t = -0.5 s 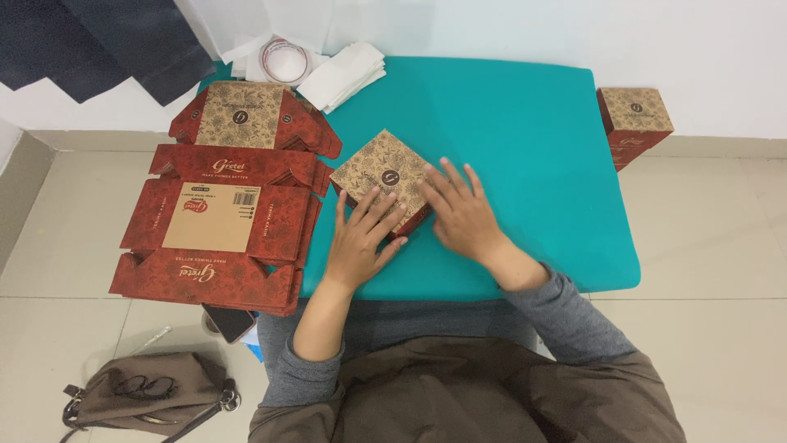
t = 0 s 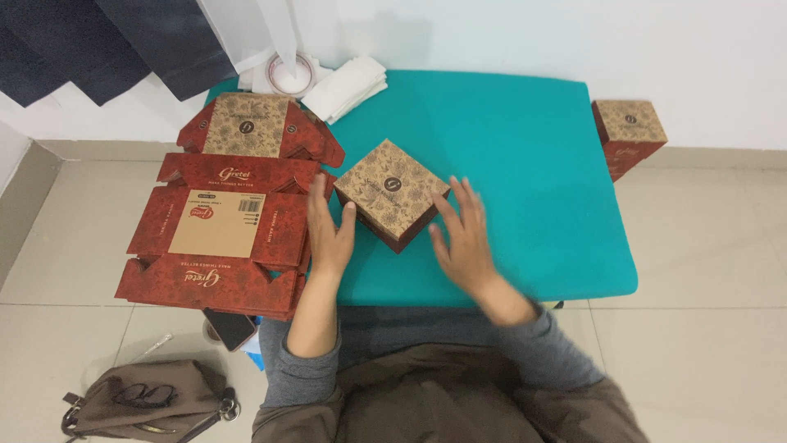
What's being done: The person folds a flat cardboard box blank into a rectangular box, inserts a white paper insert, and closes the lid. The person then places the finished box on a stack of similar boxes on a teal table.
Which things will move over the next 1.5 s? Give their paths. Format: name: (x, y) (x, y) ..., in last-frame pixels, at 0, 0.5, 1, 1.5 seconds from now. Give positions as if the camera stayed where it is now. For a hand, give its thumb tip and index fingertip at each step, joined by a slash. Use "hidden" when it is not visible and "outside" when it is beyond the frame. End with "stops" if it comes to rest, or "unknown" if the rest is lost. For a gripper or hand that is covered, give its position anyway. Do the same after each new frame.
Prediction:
red and tan floral cardboard box: (393, 193) (416, 215) stops
left hand: (352, 208)/(325, 177) (383, 227)/(372, 204) (393, 245)/(368, 209) (398, 249)/(368, 202)
right hand: (432, 225)/(431, 192) (450, 237)/(462, 203) (454, 250)/(465, 212) (444, 234)/(450, 217)

